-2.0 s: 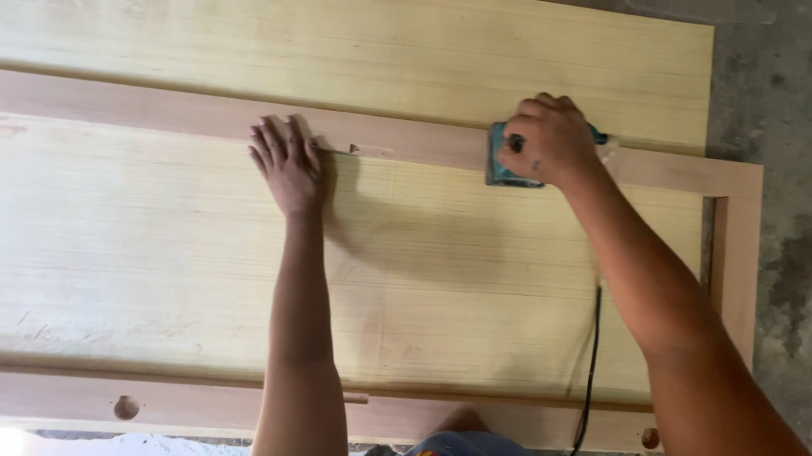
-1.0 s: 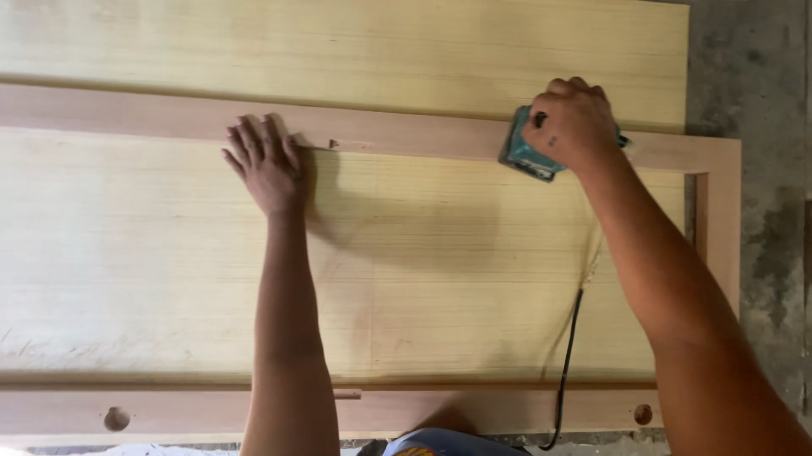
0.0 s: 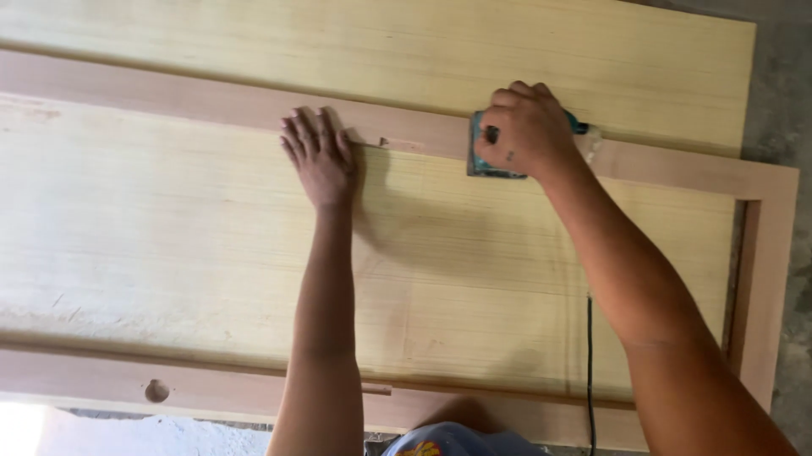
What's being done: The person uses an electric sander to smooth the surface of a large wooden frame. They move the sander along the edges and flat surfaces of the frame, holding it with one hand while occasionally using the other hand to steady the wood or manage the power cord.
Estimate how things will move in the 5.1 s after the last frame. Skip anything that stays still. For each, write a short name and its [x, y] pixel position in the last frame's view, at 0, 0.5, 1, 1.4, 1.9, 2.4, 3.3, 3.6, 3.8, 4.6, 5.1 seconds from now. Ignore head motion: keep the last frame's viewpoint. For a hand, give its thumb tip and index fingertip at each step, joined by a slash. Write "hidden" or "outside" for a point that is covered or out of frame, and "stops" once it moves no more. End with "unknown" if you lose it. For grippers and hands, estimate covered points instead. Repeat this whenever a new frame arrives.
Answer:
teal electric palm sander: [507, 142] [494, 137] [629, 162] [474, 130] [589, 152] [762, 177] [718, 164] [605, 151] [528, 144] [711, 162] [807, 174]
left hand: [341, 133]/[320, 108] [344, 133]/[323, 108] [367, 130]/[344, 102] [488, 149]/[474, 74] [594, 162]/[607, 109] [774, 183]/[810, 137] [729, 167]/[755, 123] [607, 155]/[627, 105] [530, 150]/[538, 98] [724, 157]/[757, 114] outside
right hand: [484, 137]/[492, 134] [472, 114]/[478, 114] [640, 104]/[663, 117] [509, 96]/[503, 91] [738, 327]/[780, 322] [743, 332]/[781, 325] [739, 330]/[773, 324] [731, 328]/[776, 324] [729, 328]/[778, 326] [740, 333]/[775, 326] [739, 335]/[772, 328]

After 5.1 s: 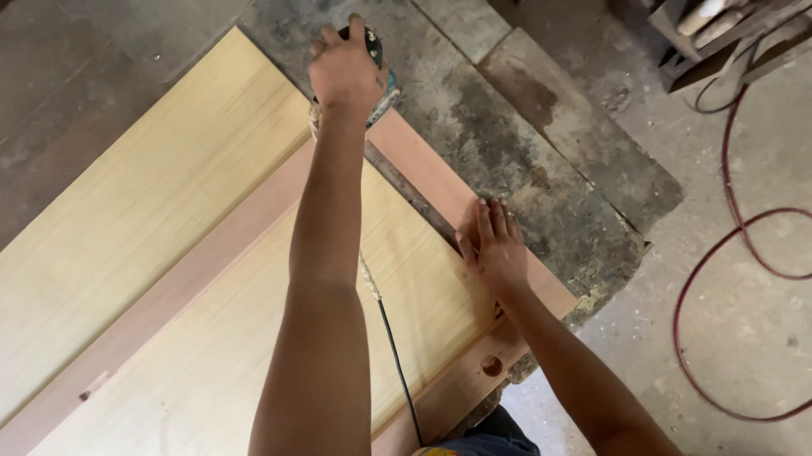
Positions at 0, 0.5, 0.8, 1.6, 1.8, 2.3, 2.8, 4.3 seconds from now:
teal electric palm sander: [373, 79] [311, 133] [236, 201] [104, 337] [177, 290] [286, 169] [368, 99] [75, 374]
left hand: [383, 63]/[352, 19] [319, 120]/[285, 84] [241, 192]/[201, 162] [108, 331]/[60, 312] [178, 285]/[135, 260] [292, 159]/[253, 128] [379, 85]/[345, 43] [72, 361]/[18, 356]
right hand: [460, 236]/[482, 201] [459, 235]/[480, 200] [458, 238]/[482, 203] [452, 239]/[478, 201] [457, 235]/[479, 200] [462, 242]/[479, 209] [463, 239]/[481, 205] [535, 220]/[529, 199]

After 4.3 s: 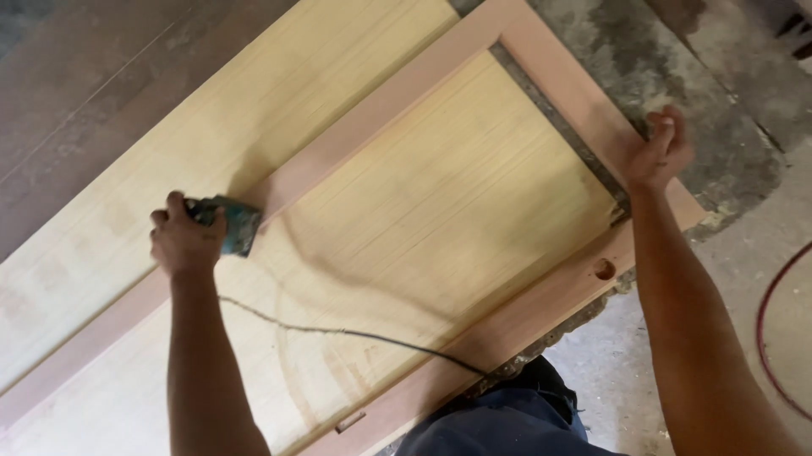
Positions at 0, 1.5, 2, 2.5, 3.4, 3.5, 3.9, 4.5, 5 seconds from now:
teal electric palm sander: [223, 224] [466, 27] [287, 339] outside [494, 423] [512, 413] [627, 202] [775, 242] [635, 272]
large pinkish wooden frame: [261, 209] [261, 209] [202, 264] [131, 328] [237, 278] [277, 262] [224, 211] stops
pale yellow plywood sheet: [285, 269] [285, 269] [285, 269] [285, 269] [277, 294] [302, 285] [313, 263] stops
left hand: [224, 212]/[185, 197] [479, 9]/outside [281, 333]/[233, 335] outside [487, 443]/[430, 448] [505, 436]/[442, 434] [627, 212]/[581, 220] [785, 266]/[777, 256] [466, 360]/[424, 355]
right hand: [675, 122]/[664, 109] [687, 199]/[679, 183] [619, 184]/[651, 157] [564, 179]/[596, 173] [655, 162]/[651, 169] [692, 144]/[687, 151] [775, 239]/[771, 196] [787, 283]/[811, 216] [635, 289]/[637, 234]

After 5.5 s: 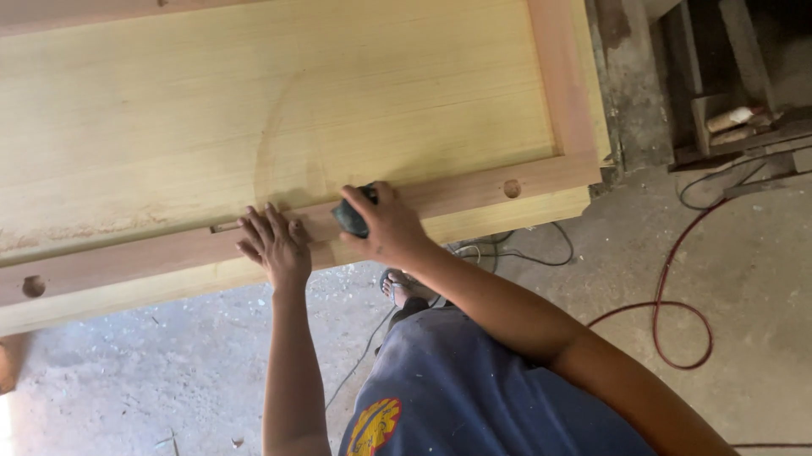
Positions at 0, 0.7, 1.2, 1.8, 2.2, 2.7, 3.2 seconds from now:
teal electric palm sander: [359, 213] [612, 162] [549, 175] [620, 152] [616, 154] [665, 167] [674, 232]
left hand: [293, 220]/[268, 205] [302, 207]/[277, 201] [324, 195]/[300, 188] [324, 194]/[303, 187] [325, 192]/[304, 187] [325, 191]/[309, 188] [323, 189]/[311, 188]
right hand: [347, 236]/[344, 188] [606, 169]/[631, 131] [543, 195]/[558, 149] [619, 164]/[637, 127] [602, 160]/[631, 129] [660, 157]/[688, 131] [721, 245]/[700, 233]

